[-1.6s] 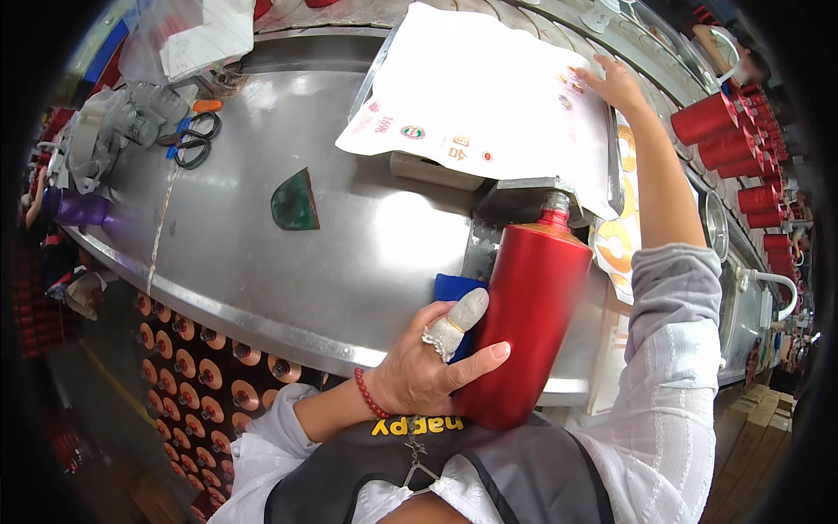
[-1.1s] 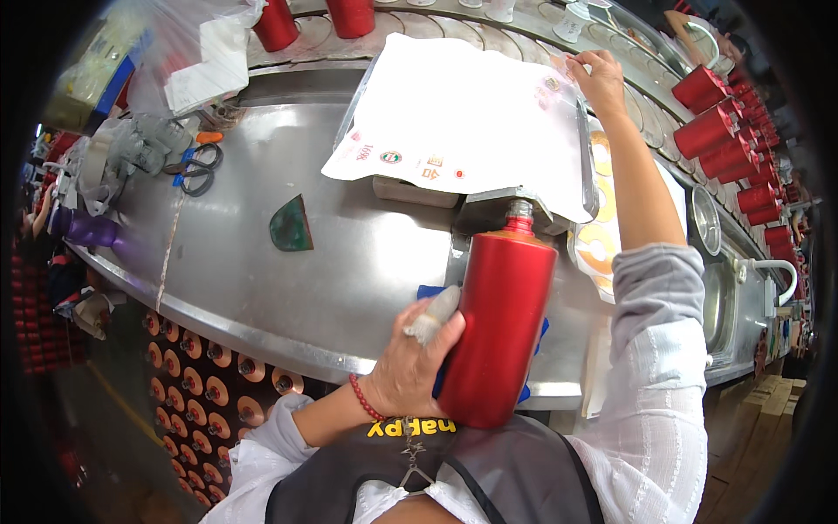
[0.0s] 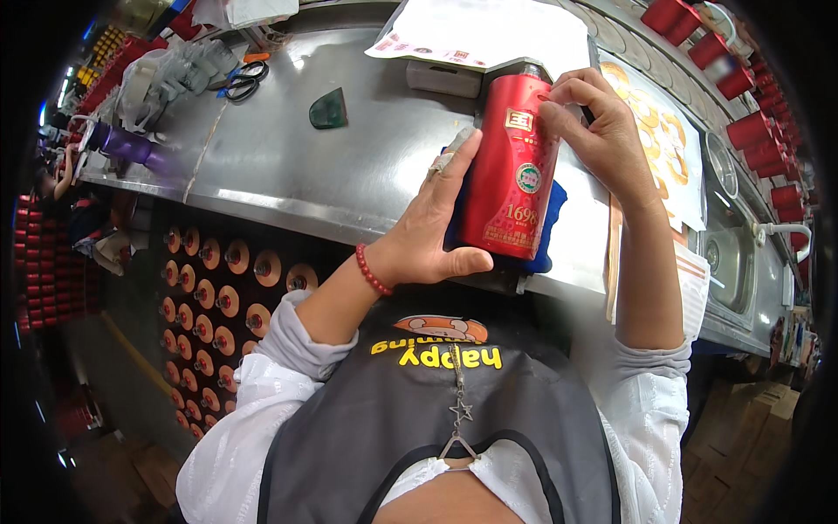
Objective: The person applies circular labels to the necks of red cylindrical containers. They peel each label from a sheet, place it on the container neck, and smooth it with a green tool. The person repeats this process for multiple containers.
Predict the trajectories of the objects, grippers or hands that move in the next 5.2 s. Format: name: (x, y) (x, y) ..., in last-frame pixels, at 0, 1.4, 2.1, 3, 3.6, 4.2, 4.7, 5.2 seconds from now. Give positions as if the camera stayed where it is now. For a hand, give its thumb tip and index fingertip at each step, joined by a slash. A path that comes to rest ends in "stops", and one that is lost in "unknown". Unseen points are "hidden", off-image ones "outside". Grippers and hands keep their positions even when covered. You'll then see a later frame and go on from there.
left hand: (501, 266)/(484, 143) (528, 178)/(527, 107) (532, 173)/(532, 104) (511, 219)/(528, 123) (501, 238)/(522, 116) (509, 231)/(509, 100) (524, 202)/(528, 107) (499, 236)/(515, 117)
right hand: (539, 107)/(547, 104) (534, 164)/(543, 114) (553, 157)/(566, 110) (548, 161)/(553, 109) (522, 237)/(565, 144) (530, 188)/(547, 127) (529, 179)/(542, 120) (528, 227)/(559, 147)

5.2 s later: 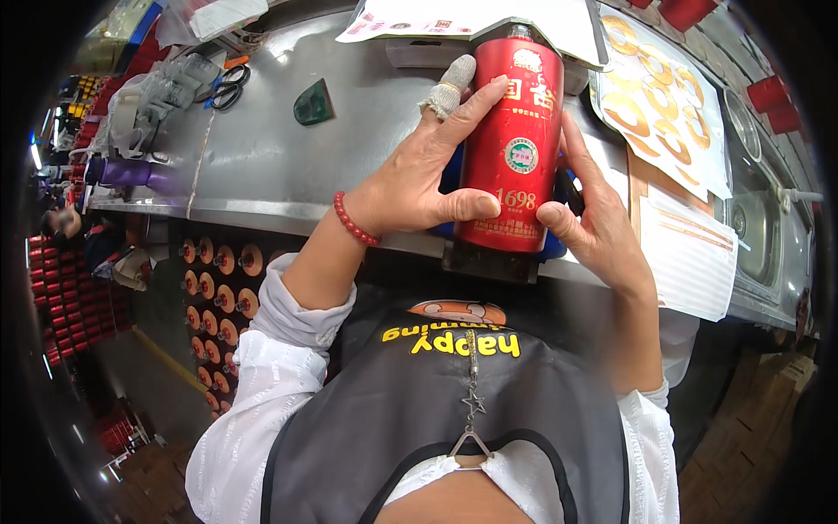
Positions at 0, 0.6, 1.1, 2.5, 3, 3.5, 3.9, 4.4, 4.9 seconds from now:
green scraper: (313, 103) (313, 103) (313, 103) (313, 103) (313, 103) (313, 103) (316, 101) (485, 92) (453, 180)
green scraper: (572, 194) (572, 194) (572, 194) (572, 194) (572, 194) (540, 126) (547, 116) (555, 106) (573, 202)
left hand: (500, 228)/(505, 88) (495, 234)/(503, 88) (518, 105)/(518, 33) (508, 116)/(483, 53) (501, 226)/(486, 86) (443, 164)/(442, 108) (323, 112)/(298, 93) (492, 86)/(485, 61) (464, 168)/(454, 139)
right hand: (533, 215)/(564, 116) (524, 231)/(569, 117) (522, 235)/(569, 119) (545, 182)/(566, 102) (526, 221)/(563, 113) (540, 121)/(548, 99) (535, 84)/(544, 74) (558, 85)/(564, 79) (578, 183)/(583, 159)

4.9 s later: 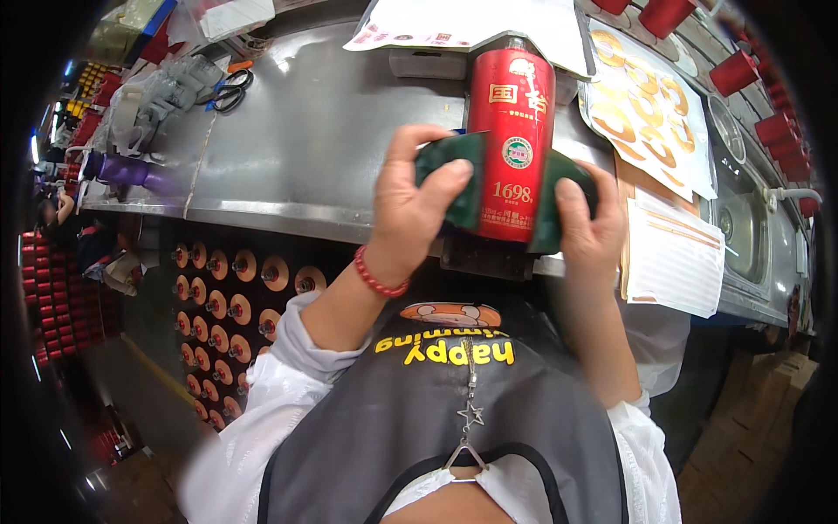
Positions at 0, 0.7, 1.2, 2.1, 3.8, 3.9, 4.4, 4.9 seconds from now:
green scraper: (454, 177) (476, 102) (487, 59) (357, 148) (360, 157) stops
green scraper: (563, 199) (529, 209) (569, 78) hidden hidden hidden hidden hidden
left hand: (463, 168)/(454, 141) (470, 213)/(499, 197) (485, 57)/(485, 46) (356, 134)/(348, 124) (470, 226)/(455, 225) stops
right hand: (568, 182)/(572, 161) (551, 219)/(554, 207) (560, 62)/(570, 59) (656, 216)/(668, 200) (527, 237)/(545, 239) stops

